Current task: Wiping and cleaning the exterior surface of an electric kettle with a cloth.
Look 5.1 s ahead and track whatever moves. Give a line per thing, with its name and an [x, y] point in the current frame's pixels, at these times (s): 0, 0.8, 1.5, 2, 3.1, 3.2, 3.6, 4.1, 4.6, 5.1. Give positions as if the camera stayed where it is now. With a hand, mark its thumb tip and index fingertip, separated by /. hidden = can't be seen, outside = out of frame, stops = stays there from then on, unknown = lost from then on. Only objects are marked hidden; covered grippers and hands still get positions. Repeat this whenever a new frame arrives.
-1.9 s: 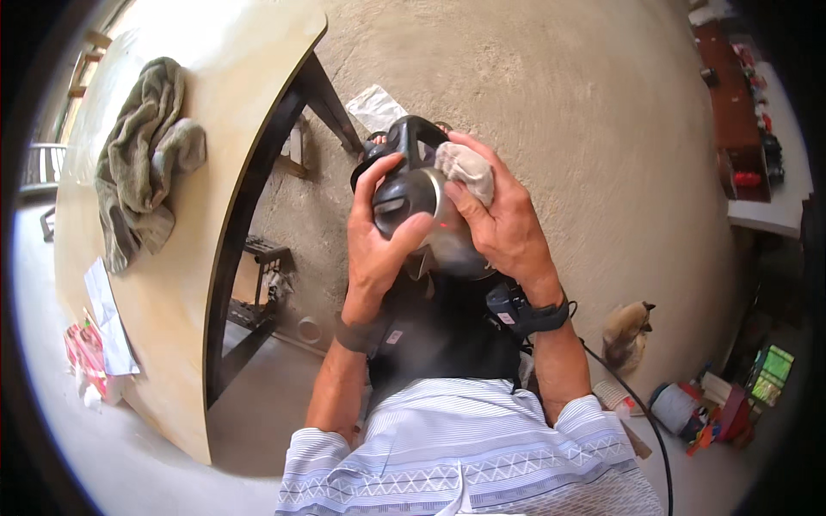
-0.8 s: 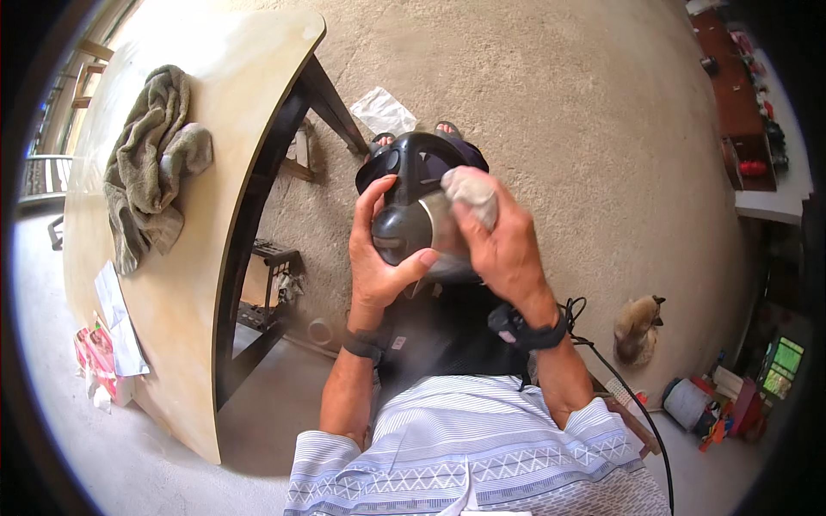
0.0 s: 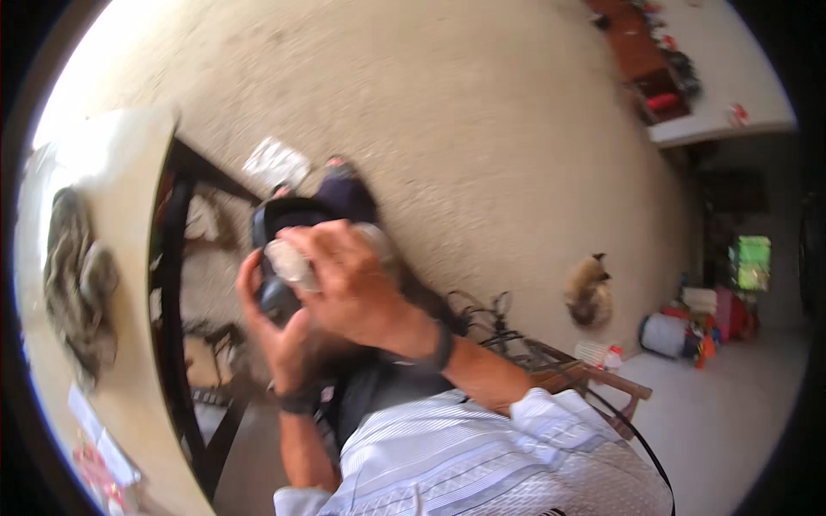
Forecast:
steel electric kettle with black handle: [294, 264] [294, 275] [287, 278] [292, 263] [307, 277] [308, 284] [310, 273] [320, 263] [300, 269] [317, 283]
small pinkish-white rag: [292, 263] [307, 243] [281, 243] [322, 285] [141, 170] stops
gray-green towel: [77, 281] [77, 281] [77, 281] [77, 281] [77, 281] [77, 281] [53, 311] [675, 301] [351, 285] [365, 239]
left hand: [310, 307]/[258, 250] [281, 287]/[242, 238] [251, 278]/[236, 241] [258, 273]/[240, 235] [280, 277]/[245, 244] [279, 277]/[242, 242] [270, 278]/[244, 243] [262, 272]/[245, 236] [355, 293]/[283, 240] [362, 309]/[297, 255]
right hand: [294, 280]/[288, 233] [305, 260]/[294, 223] [292, 260]/[281, 224] [329, 294]/[309, 256] [95, 296]/[94, 239] [96, 307]/[97, 261] unknown

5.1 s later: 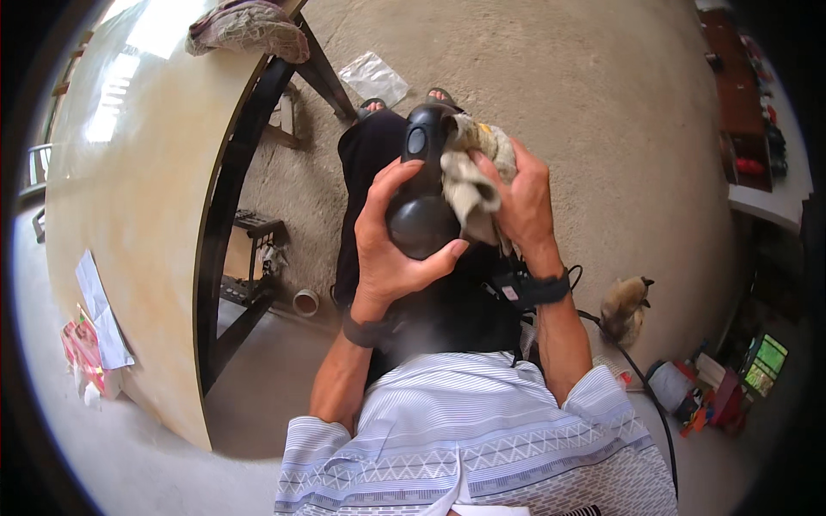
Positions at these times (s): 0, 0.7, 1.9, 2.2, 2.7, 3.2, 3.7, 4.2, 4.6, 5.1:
steel electric kettle with black handle: [423, 200] [428, 201] [399, 197] [417, 198] [388, 177] [400, 185] [359, 149] [368, 147] [354, 143] [401, 168]
gray-green towel: [475, 174] [472, 184] [447, 191] [460, 164] [425, 198] [459, 139] [410, 160] [416, 184] [414, 166] [434, 117]
left hand: [459, 243]/[413, 164] [449, 253]/[404, 175] [432, 240]/[369, 165] [425, 230]/[362, 161] [387, 202]/[336, 150] [385, 187]/[331, 143] [363, 162]/[328, 132] [360, 157]/[334, 129] [360, 151]/[341, 123] [371, 146]/[345, 120]
right hand: [469, 157]/[482, 151] [464, 175]/[480, 157] [450, 192]/[474, 180] [462, 155]/[477, 153] [428, 215]/[460, 198] [453, 131]/[478, 130] [406, 166]/[441, 153] [402, 204]/[446, 187] [403, 198]/[434, 127] [417, 107]/[454, 104]

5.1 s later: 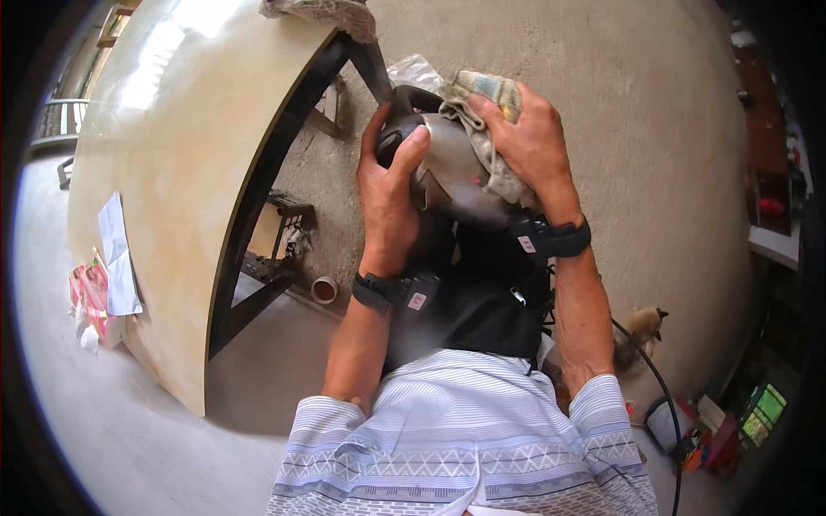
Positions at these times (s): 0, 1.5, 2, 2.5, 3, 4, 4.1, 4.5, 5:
steel electric kettle with black handle: [445, 157] [402, 114] [444, 174] [433, 188] [454, 186] [452, 181] [454, 180] [427, 153] [461, 192]
gray-green towel: [480, 116] [437, 157] [433, 99] [442, 133] [501, 126] [487, 120] [509, 129] [481, 181] [482, 117]
left hand: [422, 130]/[396, 106] [419, 136]/[399, 101] [404, 124]/[397, 105] [432, 160]/[405, 122] [418, 180]/[389, 128] [400, 169]/[374, 126] [403, 175]/[376, 130] [422, 171]/[386, 128] [434, 270]/[405, 142]
right hand: [467, 103]/[500, 106] [456, 192]/[466, 130] [420, 118]/[463, 95] [462, 195]/[481, 137] [515, 136]/[507, 130] [496, 126]/[492, 127] [517, 146]/[513, 136] [498, 208]/[518, 159] [512, 137]/[507, 138]

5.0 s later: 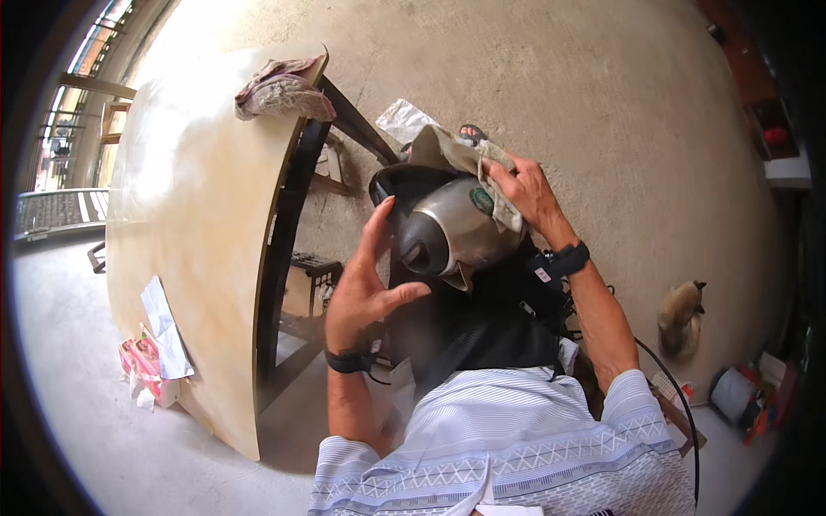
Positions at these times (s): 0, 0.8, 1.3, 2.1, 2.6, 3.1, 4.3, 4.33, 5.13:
steel electric kettle with black handle: [454, 226] [482, 214] [455, 223] [448, 194] [433, 213] [427, 217] [409, 215] [409, 216] [434, 174]
gray-green towel: [454, 152] [525, 129] [490, 187] [511, 160] [455, 160] [464, 155] [454, 147] [454, 151] [459, 124]
left hand: [435, 302]/[386, 197] [449, 276]/[444, 165] [448, 268]/[433, 168] [459, 243]/[425, 200] [448, 252]/[406, 223] [446, 252]/[412, 227] [444, 249]/[408, 221] [441, 248]/[407, 223] [453, 221]/[423, 201]
right hand: [485, 163]/[484, 164] [553, 128]/[523, 124] [515, 208]/[518, 168] [533, 165]/[525, 146] [474, 178]/[487, 141] [479, 189]/[494, 153] [468, 195]/[478, 161] [462, 206]/[472, 168] [479, 130]/[485, 123]

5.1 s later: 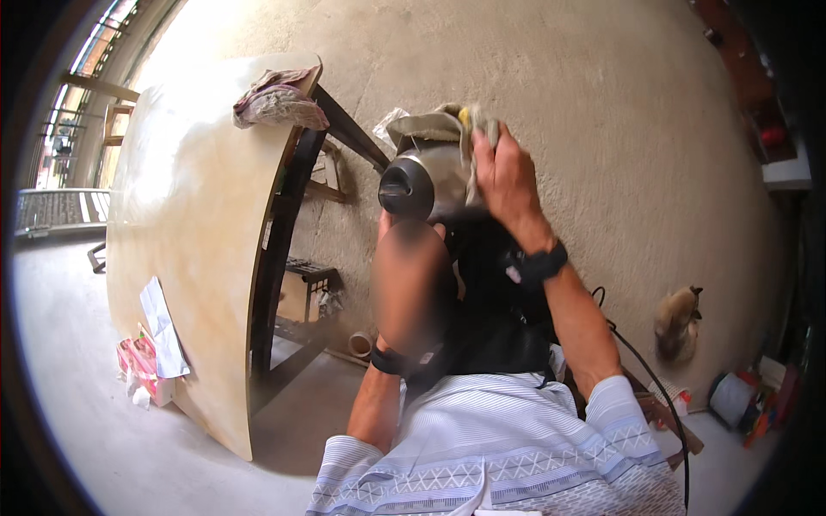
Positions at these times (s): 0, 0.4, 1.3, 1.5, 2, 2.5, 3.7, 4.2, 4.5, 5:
steel electric kettle with black handle: [426, 181] [412, 191] [440, 195] [448, 189] [399, 181] [436, 187] [385, 173] [387, 164] [369, 169] [382, 165]
gray-green towel: [452, 132] [426, 144] [402, 136] [470, 106] [438, 151] [465, 147] [414, 155] [420, 153] [396, 166] [390, 130]
left hand: [443, 226]/[416, 207] [430, 236]/[411, 207] [439, 244]/[402, 194] [432, 244]/[404, 207] [419, 224]/[411, 214] [423, 234]/[409, 214] [396, 200]/[402, 208] [374, 190]/[401, 193] [370, 179]/[408, 190] [375, 175]/[403, 187]
right hand: [471, 137]/[477, 131] [432, 180]/[448, 134] [406, 89]/[420, 87] [489, 61]/[480, 83] [428, 186]/[426, 140] [444, 119]/[438, 120] [401, 168]/[392, 128] [408, 153]/[405, 124] [392, 194]/[374, 144] [388, 133]/[402, 103]

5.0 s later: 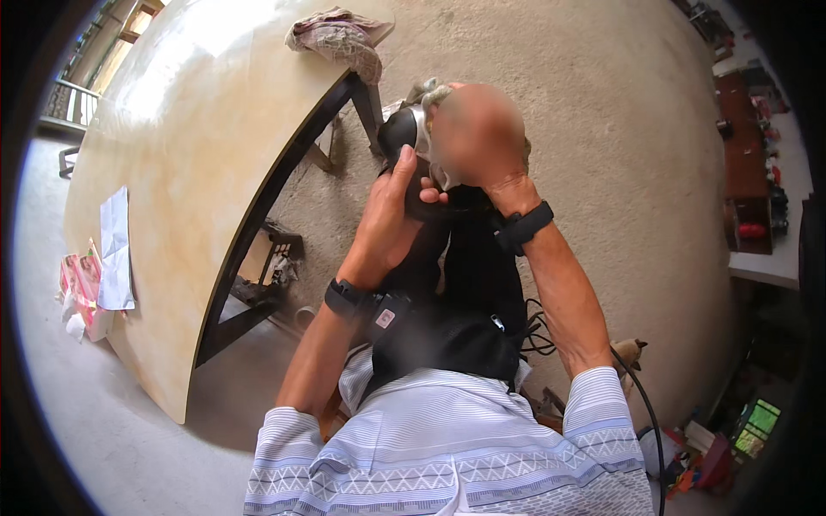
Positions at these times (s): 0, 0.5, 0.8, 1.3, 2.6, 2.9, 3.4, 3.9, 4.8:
steel electric kettle with black handle: [413, 139] [425, 142] [405, 144] [455, 151] [444, 146] [475, 134] [449, 147] [455, 157] [456, 124]
gray-green towel: [430, 110] [445, 97] [423, 124] [492, 118] [483, 169] [424, 150] [488, 181] [534, 210] [480, 177]
left hand: [404, 146]/[425, 168] [404, 151]/[430, 167] [411, 154]/[435, 168] [407, 163]/[426, 172] [404, 159]/[432, 170] [394, 160]/[427, 164] [386, 142]/[413, 152] [398, 116]/[416, 133] [467, 92]/[462, 112]
right hand: [428, 112]/[450, 89] [454, 112]/[467, 97] [407, 131]/[429, 89] [492, 100]/[500, 102] [484, 199]/[479, 187] [409, 209]/[415, 147] [498, 205]/[492, 193] [532, 201]/[543, 174] [491, 159]/[477, 116]

